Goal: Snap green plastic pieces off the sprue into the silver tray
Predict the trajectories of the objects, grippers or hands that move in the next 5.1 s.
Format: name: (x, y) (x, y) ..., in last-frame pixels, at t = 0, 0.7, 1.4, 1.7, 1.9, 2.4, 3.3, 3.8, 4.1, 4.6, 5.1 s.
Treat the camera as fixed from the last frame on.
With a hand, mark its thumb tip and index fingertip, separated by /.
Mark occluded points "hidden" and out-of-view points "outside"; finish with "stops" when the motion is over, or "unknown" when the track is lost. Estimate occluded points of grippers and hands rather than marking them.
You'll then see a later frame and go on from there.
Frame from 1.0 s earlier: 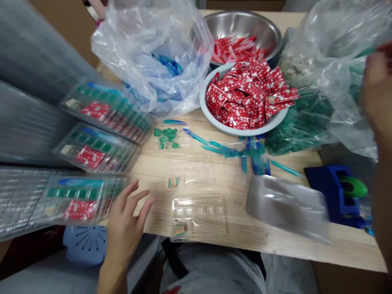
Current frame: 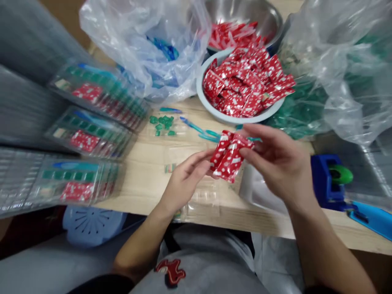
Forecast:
red patterned packet: (222, 157) (201, 210) stops
red patterned packet: (234, 157) (209, 167) (191, 165) stops
blue and teal pen: (193, 126) (193, 126) (193, 126) (193, 126) (199, 129) (201, 114) (185, 147) (178, 146) stops
blue and teal pen: hidden hidden hidden hidden hidden (220, 130) (210, 128) (195, 160) (190, 184) (189, 191) (185, 188)
left hand: (210, 160)/(216, 152) (195, 209)/(198, 204) (201, 211)/(203, 205) (180, 149)/(185, 144) (194, 124)/(198, 128) (199, 112)/(199, 110) (185, 148)/(191, 146) (173, 165)/(176, 160) (174, 188)/(178, 184) (164, 195)/(167, 191) (162, 189)/(166, 186)
right hand: (239, 147)/(240, 123) (218, 167)/(213, 158) (196, 166)/(191, 168) (205, 168)/(196, 167) (209, 174)/(199, 171) (230, 135)/(221, 132) (206, 130)/(204, 125) (209, 165)/(212, 161) (207, 185)/(202, 184) (209, 193)/(209, 183) (213, 190)/(206, 185)

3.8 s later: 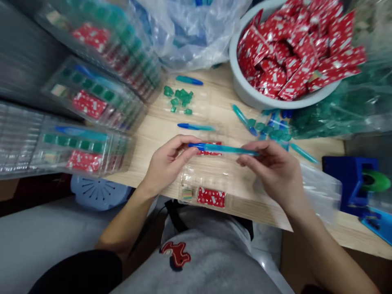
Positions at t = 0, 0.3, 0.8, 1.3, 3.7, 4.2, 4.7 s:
clear plastic bag of green pieces: (349, 102) (349, 102) (349, 102) (349, 102) (347, 101) (388, 96) outside
blue and teal pen: (222, 149) (207, 173) (208, 181) (206, 178) (269, 193) stops
left hand: (196, 151)/(199, 145) (189, 174)/(193, 170) (181, 181)/(185, 177) (179, 175)/(184, 173) unknown
right hand: (238, 156)/(242, 152) (225, 176)/(219, 174) (228, 186)/(230, 175) (237, 183)/(230, 178) outside/(340, 106) outside outside

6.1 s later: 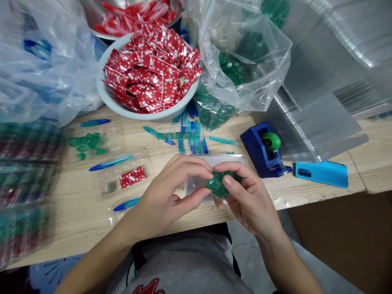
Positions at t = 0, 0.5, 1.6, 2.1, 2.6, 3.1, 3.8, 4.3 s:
bunch of green plastic pieces: (220, 184) (206, 209) (222, 191) (221, 195) (244, 195) (225, 194) (231, 176) (242, 179)
left hand: (206, 185)/(213, 179) (191, 205)/(192, 202) (207, 192)/(216, 182) (208, 197)/(214, 187) (194, 199)/(189, 204) (204, 192)/(207, 188) (207, 175)/(207, 168) (207, 173)/(209, 166)
right hand: (223, 179)/(216, 169) (192, 212)/(194, 201) (213, 193)/(213, 179) (217, 198)/(212, 181) (233, 187)/(236, 184) (211, 193)/(212, 194) (218, 171)/(214, 165) (232, 174)/(234, 159)

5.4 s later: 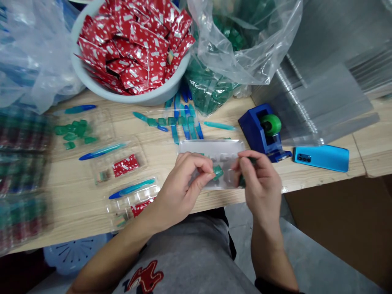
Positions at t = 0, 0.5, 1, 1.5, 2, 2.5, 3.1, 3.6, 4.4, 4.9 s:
bunch of green plastic pieces: (245, 170) (239, 170) (239, 167) (237, 170) (244, 176) (237, 174) (226, 161) (228, 157) (269, 159) (254, 161)
left hand: (210, 170)/(212, 171) (209, 150)/(214, 152) (213, 157)/(217, 157) (231, 169)/(239, 163) (234, 167)/(234, 170) (230, 166)/(232, 169) (221, 153)/(224, 157) (219, 151)/(223, 153) (225, 160)/(227, 158) (239, 163)/(244, 159)
right hand: (240, 158)/(237, 158) (227, 164)/(220, 156) (229, 164)/(220, 145) (233, 175)/(248, 132) (250, 174)/(242, 171) (236, 171)/(232, 172) (231, 163)/(231, 171) (232, 160)/(226, 156) (262, 162)/(261, 143) (254, 167)/(254, 158)

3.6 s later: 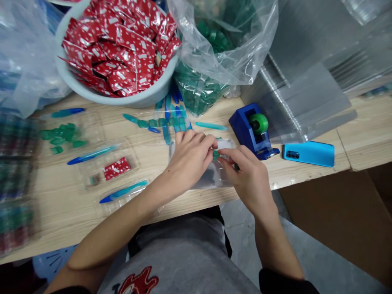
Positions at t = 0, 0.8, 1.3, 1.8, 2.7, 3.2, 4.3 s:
bunch of green plastic pieces: (218, 155) (256, 156) (240, 158) (233, 164) (229, 157) (222, 160) (240, 161)
left hand: (209, 150)/(214, 151) (215, 159)/(217, 157) (227, 160)/(231, 156) (229, 161)/(227, 164) (212, 161)/(214, 151) (216, 159)/(215, 153) (233, 163)/(233, 165)
right hand: (222, 158)/(215, 154) (250, 160)/(248, 141) (241, 164)/(241, 155) (232, 175)/(233, 155) (233, 160)/(222, 153) (229, 165)/(218, 161) (240, 174)/(232, 172)

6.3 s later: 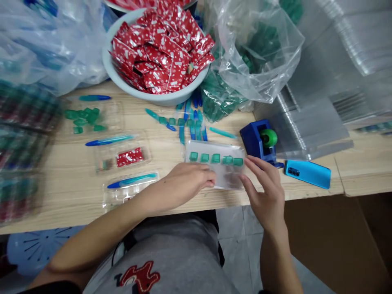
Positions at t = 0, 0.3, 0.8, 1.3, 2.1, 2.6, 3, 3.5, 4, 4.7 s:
bunch of green plastic pieces: (216, 158) (216, 158) (218, 158) (222, 168) (204, 175) (75, 198) (101, 196) (125, 186) (129, 190) (137, 187)
clear plastic blister tray: (215, 165) (213, 165) (216, 165) (223, 179) (201, 187) (64, 206) (94, 206) (121, 193) (125, 196) (126, 198)
left hand: (212, 182)/(209, 188) (210, 180)/(209, 190) (213, 182)/(217, 184) (233, 214)/(228, 210) (98, 151)/(105, 140) (44, 256)/(87, 176) (54, 205)/(89, 187) (103, 192)/(104, 184) (102, 192)/(104, 181) (176, 135)/(181, 136)
right hand: (239, 174)/(239, 157) (217, 159)/(209, 155) (243, 170)/(247, 152) (264, 194)/(241, 184) (231, 191)/(216, 194) (105, 248)/(99, 207) (148, 195)/(146, 176) (157, 187)/(159, 174) (160, 187)/(165, 175) (160, 197)/(152, 186)

